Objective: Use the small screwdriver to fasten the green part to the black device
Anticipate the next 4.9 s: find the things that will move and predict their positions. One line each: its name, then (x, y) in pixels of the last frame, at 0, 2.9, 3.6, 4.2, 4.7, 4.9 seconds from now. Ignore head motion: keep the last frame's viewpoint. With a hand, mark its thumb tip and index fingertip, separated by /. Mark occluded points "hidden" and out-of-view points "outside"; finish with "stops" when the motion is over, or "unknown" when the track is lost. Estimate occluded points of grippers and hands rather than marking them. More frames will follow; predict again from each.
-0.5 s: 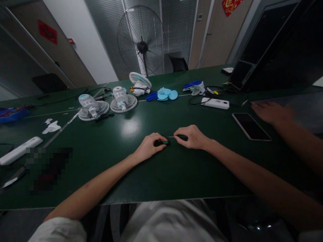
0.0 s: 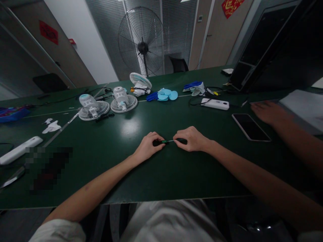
small screwdriver: (179, 141) hidden (194, 120) stops
small black device: (159, 143) (116, 121) (116, 121) (116, 122) (118, 124) (119, 125)
left hand: (164, 145)/(165, 142) (126, 136)/(131, 128) (121, 131)/(122, 127) (118, 124)/(118, 121) (119, 127)/(118, 124) (121, 131)/(121, 131)
right hand: (176, 143)/(174, 142) (190, 149)/(194, 148) (192, 122)/(192, 123) stops

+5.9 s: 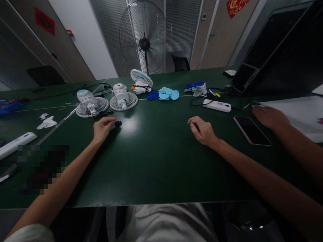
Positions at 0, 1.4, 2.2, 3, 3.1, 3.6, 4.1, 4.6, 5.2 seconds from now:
small screwdriver: (195, 126) (193, 126) (191, 127) (182, 144) (181, 144) (181, 145) (179, 141) (188, 128) (188, 128)
small black device: (118, 124) (119, 125) (118, 125) (160, 144) stops
left hand: (115, 121)/(116, 120) (118, 123)/(117, 123) (118, 125)/(116, 123) (166, 148)/(168, 144) (166, 148)/(168, 143) (166, 149)/(166, 146) stops
right hand: (191, 126)/(189, 125) (189, 128)/(188, 127) (186, 129)/(186, 128) (179, 147)/(176, 146) (179, 147)/(176, 146) (178, 147)/(175, 146) (174, 143)/(170, 143) (185, 128)/(184, 127) (184, 130)/(183, 128)

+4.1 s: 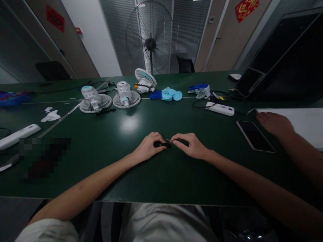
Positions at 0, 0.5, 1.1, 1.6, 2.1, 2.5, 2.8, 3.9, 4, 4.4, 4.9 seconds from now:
small screwdriver: (180, 141) (190, 129) stops
small black device: (160, 144) (162, 145) (162, 145) (153, 144) (104, 123) (107, 123) stops
left hand: (166, 148)/(167, 145) (166, 148)/(167, 145) (166, 149)/(167, 145) (156, 147)/(160, 145) (104, 125)/(104, 122) (107, 126)/(105, 120) (103, 126)/(101, 126) (109, 123)/(108, 122) stops
right hand: (175, 143)/(171, 142) (187, 129)/(186, 128) stops

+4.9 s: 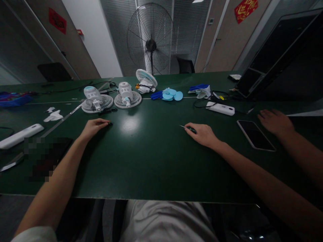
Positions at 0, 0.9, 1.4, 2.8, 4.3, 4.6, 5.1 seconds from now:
small screwdriver: (190, 128) (190, 128) (190, 128) (190, 129) (189, 135) (185, 141) (183, 141)
small black device: (110, 124) (110, 123) (110, 123) (110, 121) (165, 143) (162, 140) (162, 140)
left hand: (110, 124)/(109, 122) (110, 123)/(110, 120) (109, 123)/(108, 121) (110, 123)/(110, 119) (169, 148)/(171, 141) (166, 143)/(167, 140) (167, 143)/(168, 140)
right hand: (187, 130)/(185, 128) (187, 130)/(185, 128) (187, 130)/(185, 128) (187, 130)/(185, 128) (186, 137)/(181, 133) (182, 143)/(177, 140) (179, 144)/(175, 141)

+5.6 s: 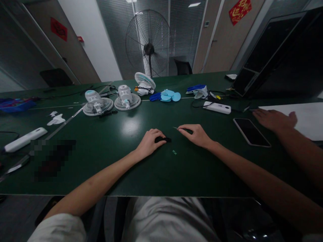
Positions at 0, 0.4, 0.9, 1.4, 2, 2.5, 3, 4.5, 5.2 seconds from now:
small black device: (163, 139) (162, 139) (163, 141) (172, 157) (110, 129) (112, 127) (114, 127) stops
left hand: (165, 142)/(166, 139) (165, 142)/(166, 138) (166, 144)/(168, 140) (169, 161)/(177, 160) (113, 131)/(112, 127) (109, 130)/(112, 125) (110, 129)/(110, 128) (114, 127)/(114, 124) (115, 128)/(114, 125)

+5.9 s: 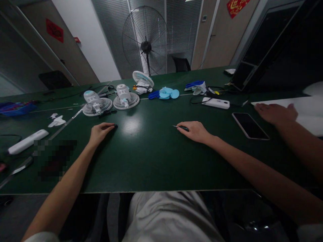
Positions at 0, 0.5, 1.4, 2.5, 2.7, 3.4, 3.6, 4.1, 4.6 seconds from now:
small screwdriver: (182, 128) (182, 128) (179, 138) (182, 128) (181, 129) stops
small black device: (115, 126) (114, 126) (159, 139) (144, 132) (142, 136) (146, 141) (151, 147) (113, 126) (109, 127)
small green part: hidden hidden (163, 139) (156, 141) (156, 141) (156, 141) hidden hidden hidden
left hand: (115, 127)/(114, 125) (115, 127)/(116, 125) (163, 143)/(165, 137) (148, 135)/(149, 132) (144, 138)/(145, 136) (149, 145)/(153, 141) (153, 152)/(158, 148) (116, 128)/(115, 126) (103, 129)/(107, 124)
right hand: (180, 130)/(177, 127) (180, 130)/(176, 127) (176, 141)/(171, 139) (178, 129)/(174, 127) (177, 131)/(174, 129) stops

